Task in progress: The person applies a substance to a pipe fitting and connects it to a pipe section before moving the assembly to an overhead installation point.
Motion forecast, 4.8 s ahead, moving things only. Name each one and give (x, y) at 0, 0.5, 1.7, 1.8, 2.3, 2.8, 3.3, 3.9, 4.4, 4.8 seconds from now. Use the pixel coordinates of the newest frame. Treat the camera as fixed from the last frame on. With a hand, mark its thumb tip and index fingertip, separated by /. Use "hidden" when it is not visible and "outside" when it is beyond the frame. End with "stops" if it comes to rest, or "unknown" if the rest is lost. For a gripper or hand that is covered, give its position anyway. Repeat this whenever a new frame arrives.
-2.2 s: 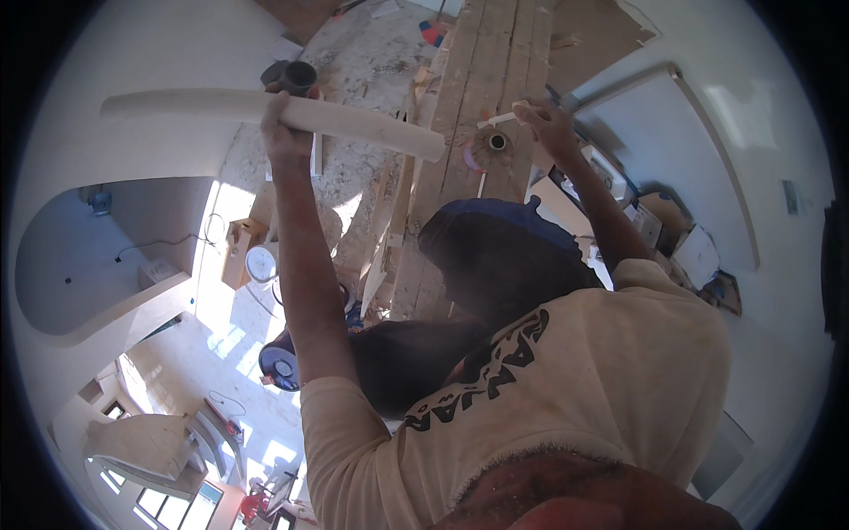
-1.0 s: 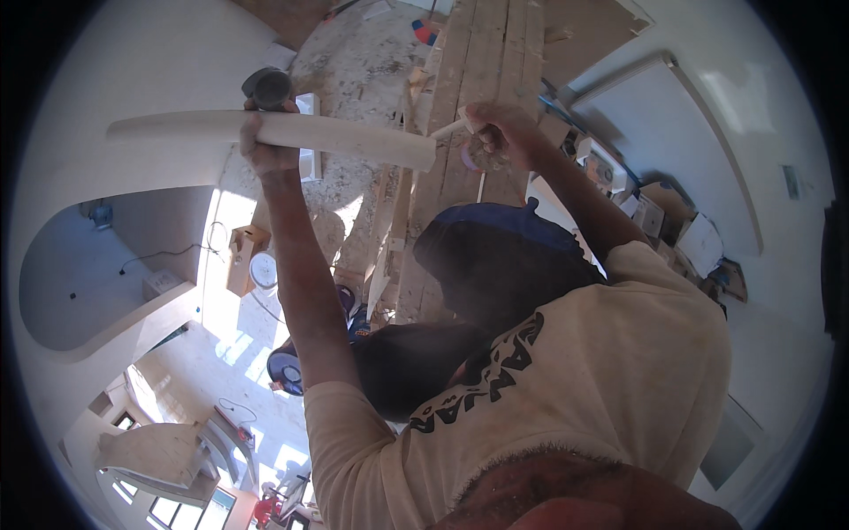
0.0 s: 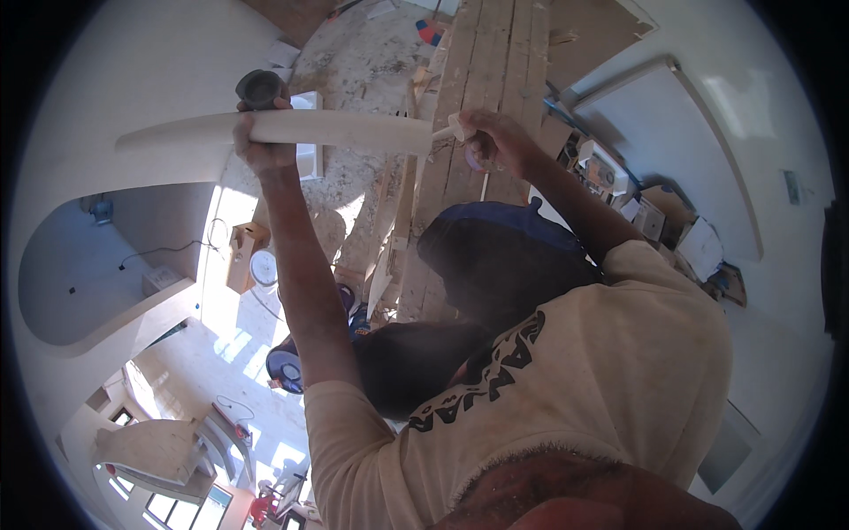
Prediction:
white PVC pipe: (272, 126) (273, 127) (265, 130) (266, 130) (273, 128) (258, 117) (252, 119) (251, 113) (244, 119) (243, 114)
glue can cap with applicator: (459, 127) (465, 118) (472, 98) (471, 93) (522, 124) (498, 141) (514, 135) (470, 108) (466, 136) (453, 151)
left hand: (247, 118)/(241, 107) (250, 118)/(246, 109) (246, 118)/(246, 105) (245, 119)/(243, 106) (253, 114)/(251, 104) (272, 97)/(270, 95) (280, 95)/(274, 101) (284, 90)/(279, 94) (274, 94)/(272, 99) (279, 93)/(270, 102)
right hand: (467, 113)/(461, 125) (476, 105)/(472, 118) (469, 112)/(471, 85) (470, 103)/(468, 84) (517, 128)/(519, 110) (494, 150)/(493, 135) (508, 138)/(513, 120) (467, 103)/(464, 104) (462, 140)/(461, 123) (453, 167)/(448, 136)

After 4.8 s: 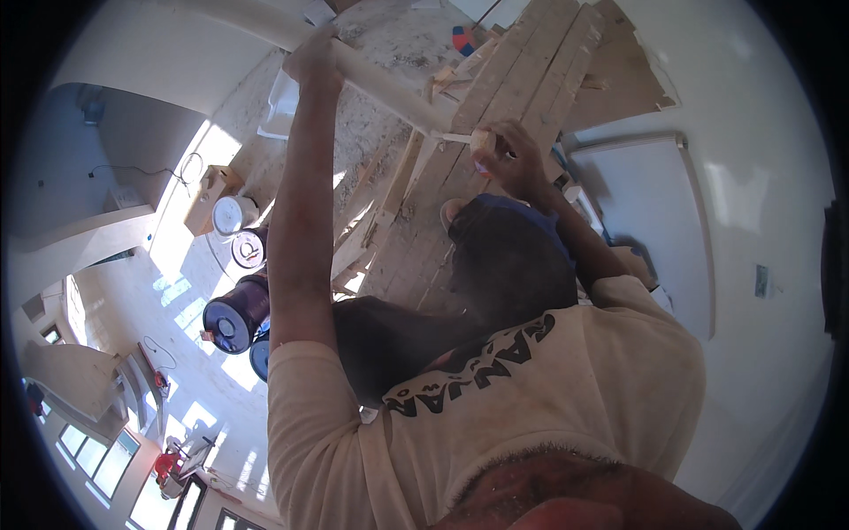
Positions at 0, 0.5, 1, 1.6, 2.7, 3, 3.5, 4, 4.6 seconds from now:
white PVC pipe: (292, 34) (286, 36) (273, 31) (264, 52) (269, 57) (263, 59) (278, 53) (296, 49) (297, 47)
gray PVC elbow fitting: hidden hidden (312, 8) outside (274, 3) (269, 6) outside outside outside
glue can cap with applicator: (482, 140) (486, 129) (490, 117) (473, 116) (503, 118) (547, 138) (507, 155) (517, 152) (537, 109)
left hand: (337, 28)/(321, 35) (329, 27)/(310, 35) (306, 22)/(298, 15) (245, 46)/(246, 18) (244, 48)/(242, 26) (236, 53)/(249, 16) (233, 59)/outside (249, 54)/outside (252, 52)/outside
right hand: (476, 154)/(481, 126) (481, 142)/(488, 115) (495, 110)/(486, 105) (481, 105)/(470, 117) (512, 109)/(493, 110) (542, 138)/(553, 130) (500, 162)/(507, 144) (511, 153)/(523, 142) (552, 97)/(530, 100)

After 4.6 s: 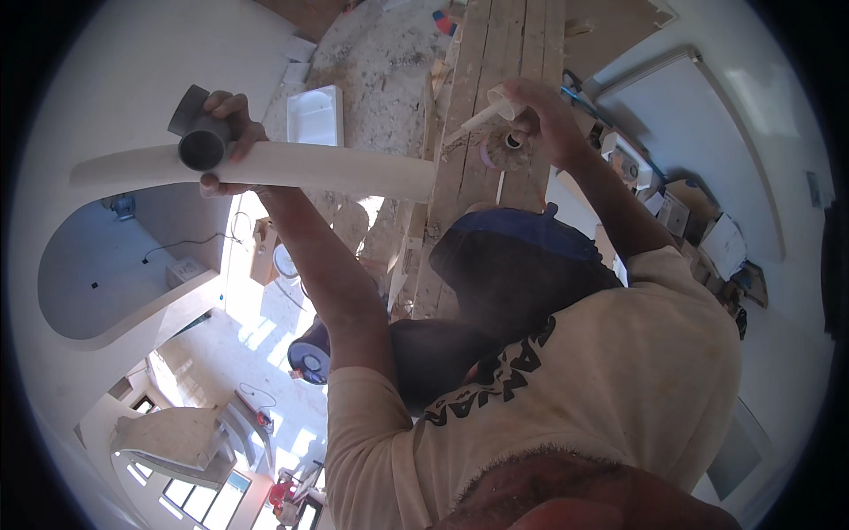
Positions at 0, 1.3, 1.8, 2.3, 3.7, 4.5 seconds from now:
white PVC pipe: (243, 163) (232, 176) (237, 179) (239, 175) (234, 172) (231, 175)
gray PVC elbow fitting: (199, 131) (192, 144) (188, 153) (194, 144) (199, 136) (198, 138)
glue can cap with applicator: (503, 102) (475, 134) (527, 106) (510, 143) (534, 132) (460, 121)
left hand: (209, 189)/(193, 119) (201, 196)/(186, 132) (202, 208)/(181, 141) (204, 199)/(192, 132) (206, 190)/(195, 124) (203, 192)/(191, 120)
right hand: (511, 84)/(494, 92) (480, 122)/(463, 119) (522, 111)/(529, 96) (510, 153)/(507, 132) (532, 134)/(536, 115) (472, 102)/(455, 104)

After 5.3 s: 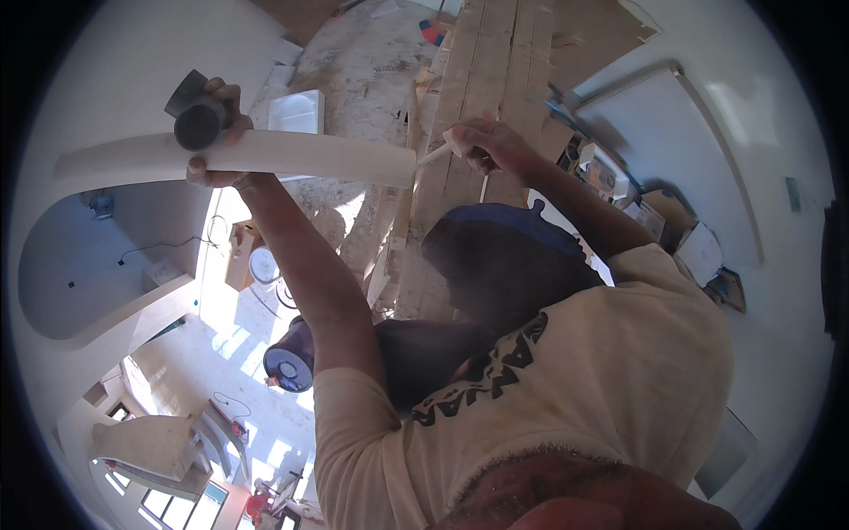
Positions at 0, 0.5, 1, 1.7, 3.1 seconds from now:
white PVC pipe: (228, 152) (231, 149) (220, 153) (213, 130) hidden
gray PVC elbow fitting: (195, 113) (211, 102) (216, 104) (252, 83) (163, 161)
glue can cap with applicator: (456, 140) (506, 139) (498, 145) (493, 150) (493, 150)
left hand: (197, 168)/(192, 97) (200, 157)/(193, 113) (204, 159)/(195, 135) (233, 135)/(227, 105) (158, 178)/(149, 167)
right hand: (461, 126)/(455, 132) (504, 144)/(511, 123) (495, 152)/(498, 130) (217, 42)/(227, 5) unknown

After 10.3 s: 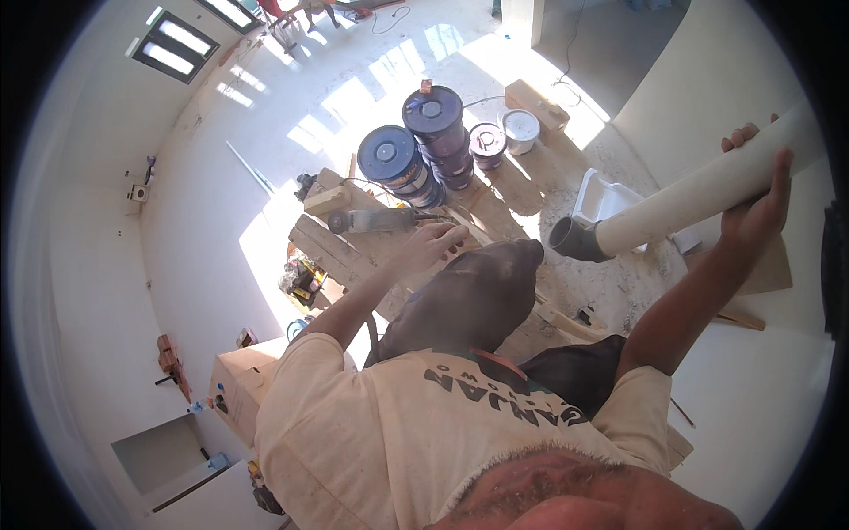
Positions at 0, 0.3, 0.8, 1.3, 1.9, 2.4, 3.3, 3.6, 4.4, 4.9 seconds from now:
gray PVC elbow fitting: (576, 240) (626, 232) hidden hidden hidden hidden hidden hidden hidden hidden
left hand: (462, 227)/(465, 240) (461, 236)/(466, 243) (530, 207)/(535, 189) unknown

